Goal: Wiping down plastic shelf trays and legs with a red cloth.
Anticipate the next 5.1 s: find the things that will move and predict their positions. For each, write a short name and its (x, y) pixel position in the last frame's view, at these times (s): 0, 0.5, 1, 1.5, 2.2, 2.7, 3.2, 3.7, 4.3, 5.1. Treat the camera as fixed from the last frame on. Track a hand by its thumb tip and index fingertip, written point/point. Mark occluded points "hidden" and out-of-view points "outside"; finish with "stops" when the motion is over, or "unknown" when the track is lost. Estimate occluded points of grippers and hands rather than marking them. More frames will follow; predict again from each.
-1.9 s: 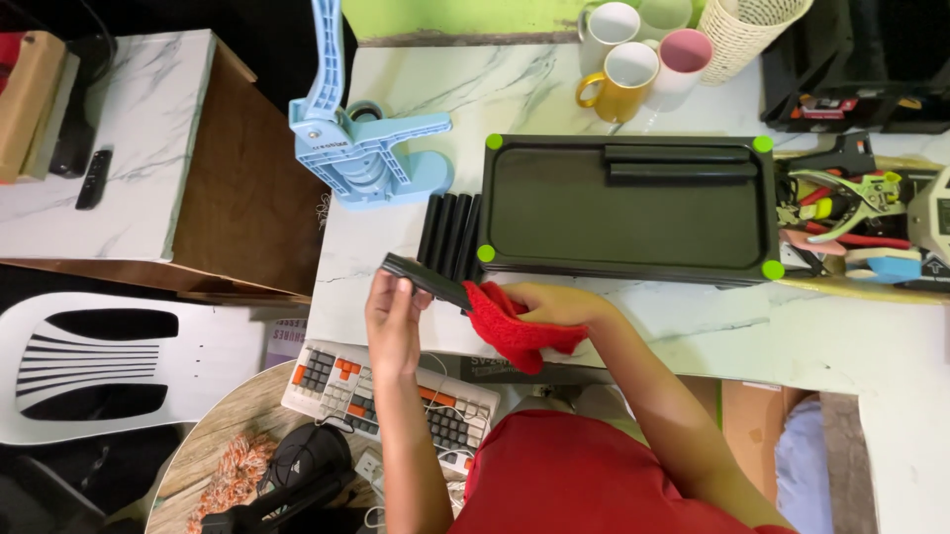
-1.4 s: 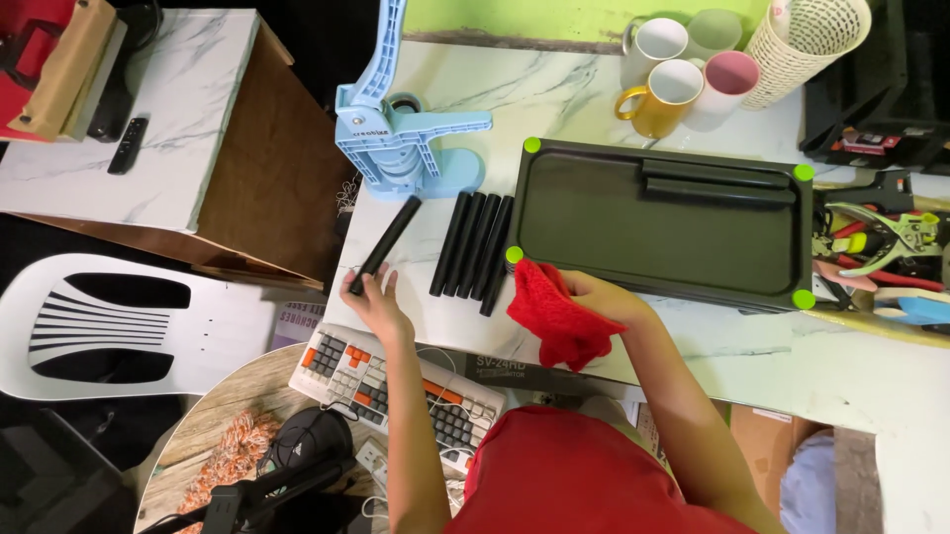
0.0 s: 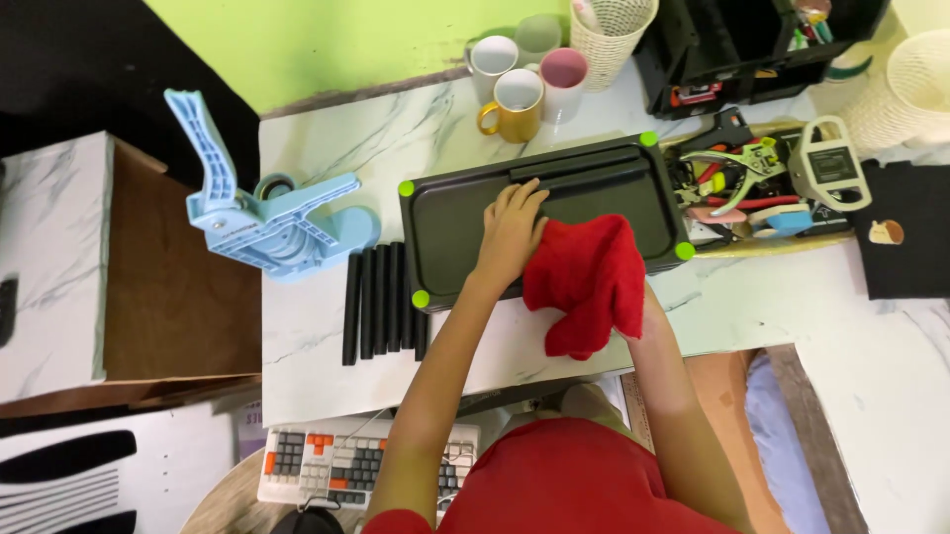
red cloth: (588, 282) (626, 278) (654, 254) (617, 267) (556, 343) (485, 374) (484, 363) (483, 359) (528, 321) (631, 286)
black plastic shelf leg: (585, 179) (613, 219) (625, 298) (607, 290) (562, 338) (436, 342) (291, 333) (334, 315) (339, 309) (339, 309)
black plastic shelf leg: (574, 162) (574, 162) (574, 162) (574, 162) (574, 162) (574, 162) (574, 162) (574, 162) (574, 162) (604, 239)
left hand: (542, 220)/(543, 194) (599, 248)/(581, 248) (601, 333)/(601, 338) (577, 323)/(590, 338) (521, 297)/(527, 275) (396, 326)/(404, 314) (254, 386)/(254, 378) (334, 356)/(318, 356) (435, 285)/(432, 274) (572, 280)/(560, 266)
right hand: (599, 246)/(578, 233) (650, 246)/(630, 226) (687, 219)/(675, 208) (647, 245)/(629, 231) (550, 327)/(526, 304) (474, 378)/(458, 363) (474, 355)/(450, 337) (474, 355)/(450, 337) (529, 300)/(515, 286) (646, 250)/(615, 230)

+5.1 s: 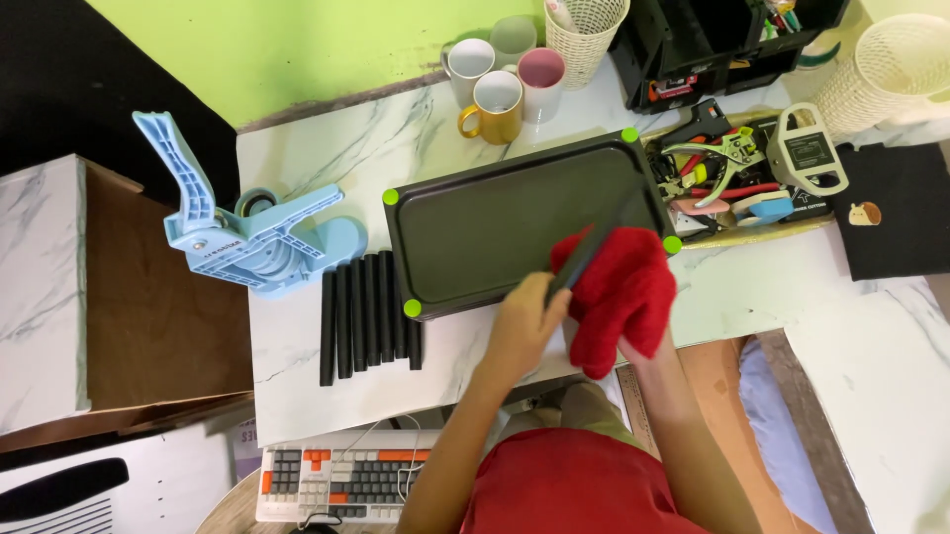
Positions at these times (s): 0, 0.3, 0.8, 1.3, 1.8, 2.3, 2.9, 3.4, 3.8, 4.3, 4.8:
red cloth: (620, 294) (629, 256) (599, 312) (564, 351) (537, 297) (508, 305) (518, 286) (493, 292) (449, 250) (431, 303) (422, 300)
black plastic shelf leg: (591, 248) (602, 298) (520, 292) (556, 312) (550, 274) (491, 329) (304, 344) (316, 332) stops
left hand: (561, 290)/(548, 276) (580, 338)/(571, 333) (463, 281)/(471, 299) (558, 285)/(539, 292) (532, 336)/(522, 317) (489, 370)/(471, 354) (315, 374)/(299, 377) (318, 358)/(299, 354) (421, 333)/(388, 301) (408, 327)/(392, 311) (424, 326)/(409, 313)
right hand: (633, 257)/(601, 238) (665, 229)/(649, 212) (594, 311)/(571, 276) (557, 329)/(541, 310) (553, 288)/(550, 264) (522, 262)/(508, 258) (551, 244)/(534, 240) (512, 255)/(502, 249) (439, 280)/(444, 215) (412, 329)/(393, 317) (395, 316)/(382, 303)

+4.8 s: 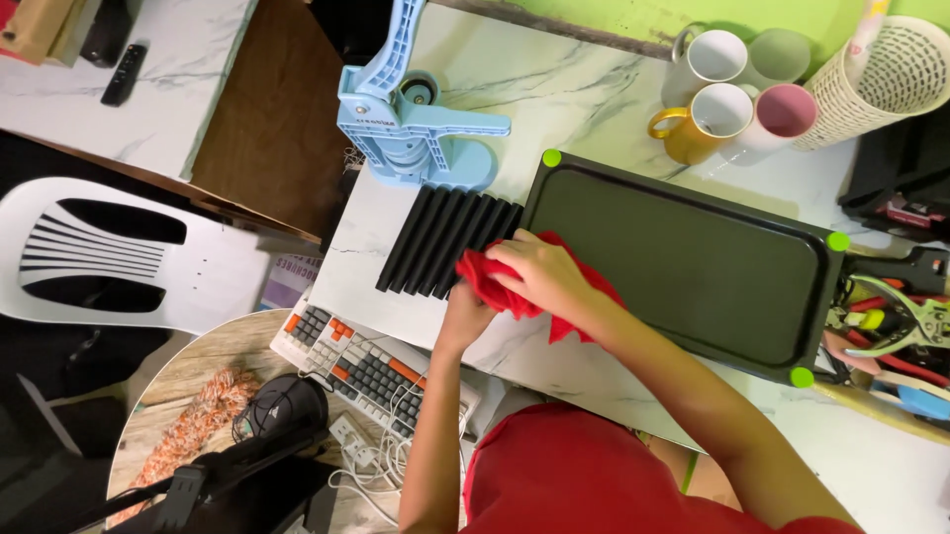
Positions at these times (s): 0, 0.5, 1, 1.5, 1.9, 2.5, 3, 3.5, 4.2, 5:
red cloth: (531, 285) (568, 224) (564, 208) (633, 215) (615, 215) (762, 283) (773, 287) (795, 302) (764, 375) (593, 309)
left hand: (508, 300)/(501, 279) (519, 281)/(505, 259) (531, 254)/(514, 219) (554, 224)/(530, 189) (538, 225)/(530, 187) (533, 233)/(529, 191) (759, 365)/(730, 277) (735, 365)/(738, 276) (727, 355)/(741, 271) (532, 257)/(515, 226)
right hand: (498, 284)/(494, 265) (539, 171)/(539, 152) (538, 149)/(544, 130) (641, 141)/(651, 118) (576, 181)/(587, 137) (756, 229)/(798, 195) (782, 241)/(839, 215) (796, 283)/(860, 250) (803, 408)/(804, 368) (585, 318)/(574, 282)

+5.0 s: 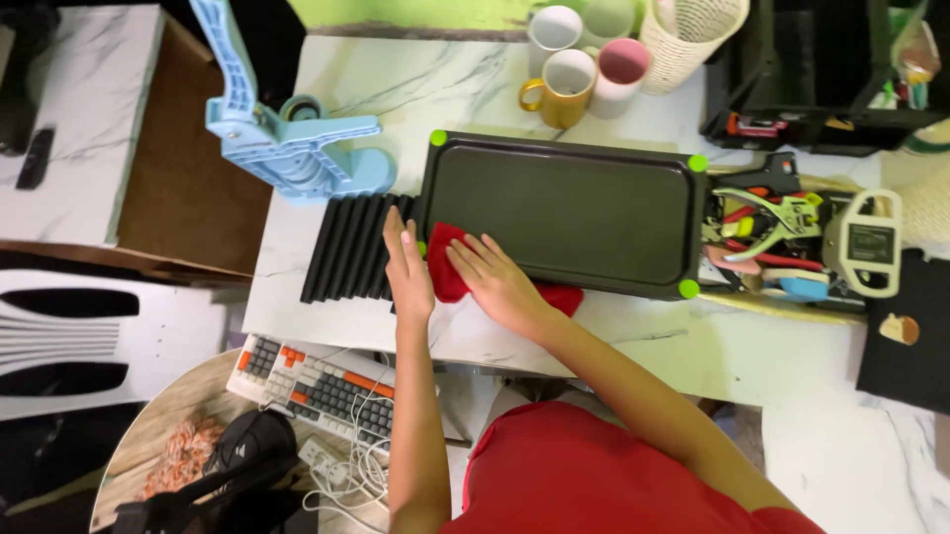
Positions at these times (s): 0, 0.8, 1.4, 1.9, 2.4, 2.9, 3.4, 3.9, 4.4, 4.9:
red cloth: (478, 270) (480, 176) (474, 213) (498, 199) (537, 180) (537, 186) (585, 106) (566, 210) (582, 201) (579, 208)
left hand: (404, 232)/(392, 209) (429, 197)/(415, 176) (422, 207)/(403, 184) (482, 217)/(468, 177) (554, 210)/(531, 149) (453, 118)/(460, 104) (444, 99)/(456, 90) (467, 200)/(468, 204) (514, 223)/(523, 189) (572, 198)/(565, 172)
right hand: (474, 280)/(453, 248) (469, 159)/(469, 128) (470, 225)/(447, 206) (522, 162)/(498, 146) (539, 164)/(539, 127) (610, 117)/(580, 117) (697, 137)/(708, 101) (642, 179)/(635, 161) (551, 214)/(538, 147) (591, 180)/(594, 152)

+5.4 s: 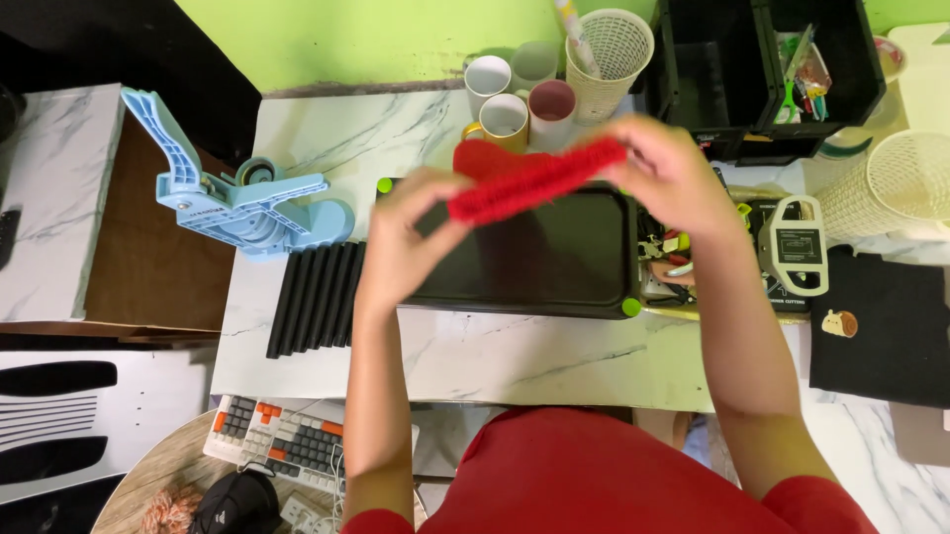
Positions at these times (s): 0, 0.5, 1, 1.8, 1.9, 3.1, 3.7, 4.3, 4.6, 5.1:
red cloth: (531, 178) (515, 272) (490, 260) (486, 217) (489, 216) (542, 264) (516, 227) (597, 254) (582, 305) (512, 319)
left hand: (469, 221)/(467, 193) (472, 274)/(464, 254) (404, 248)/(396, 234) (366, 250)/(360, 234) (365, 250)/(361, 234) (374, 250)/(360, 232) (517, 306)/(470, 240) (517, 322)/(464, 240) (517, 325)/(463, 241) (497, 319)/(460, 240)
right hand: (604, 168)/(593, 147) (553, 252)/(552, 234) (497, 285)/(476, 255) (480, 250)/(478, 208) (477, 247)/(472, 206) (568, 296)/(526, 298) (504, 254)/(494, 219) (561, 256)/(599, 239) (554, 288)/(582, 290) (495, 321)/(501, 297)

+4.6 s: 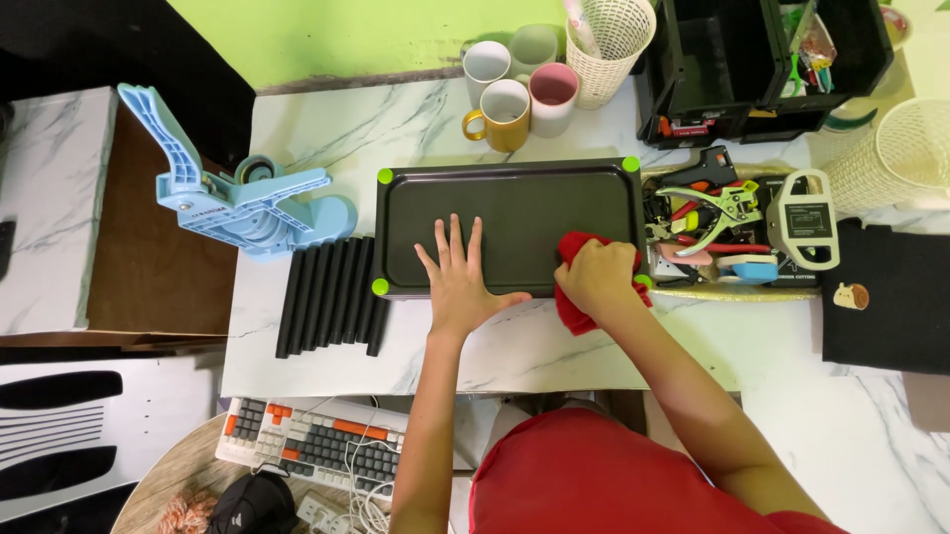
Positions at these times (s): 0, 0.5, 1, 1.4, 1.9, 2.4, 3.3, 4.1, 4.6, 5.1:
red cloth: (594, 279) (526, 296) (586, 247) (501, 241) (625, 226) (652, 265) (692, 263) (676, 229) (442, 245) (468, 299)
black shelf tray with green corner caps: (509, 228) (509, 228) (509, 228) (509, 228) (509, 228) (501, 229) (519, 216) (511, 229) (527, 232) (555, 249)
left hand: (531, 301)/(472, 219) (510, 297)/(470, 218) (518, 304)/(469, 218) (482, 263)/(450, 213) (456, 256)/(451, 233) (381, 259)/(364, 255) (340, 241)/(356, 216) (388, 289)/(396, 249) (398, 279)/(409, 253) (407, 283)/(430, 265)
right hand: (564, 264)/(593, 264) (508, 299)/(513, 275) (556, 253)/(573, 227) (492, 272)/(478, 235) (607, 232)/(641, 179) (637, 250)/(656, 222) (669, 258)/(691, 219) (647, 240)/(714, 179) (433, 291)/(406, 257) (463, 336)/(437, 309)

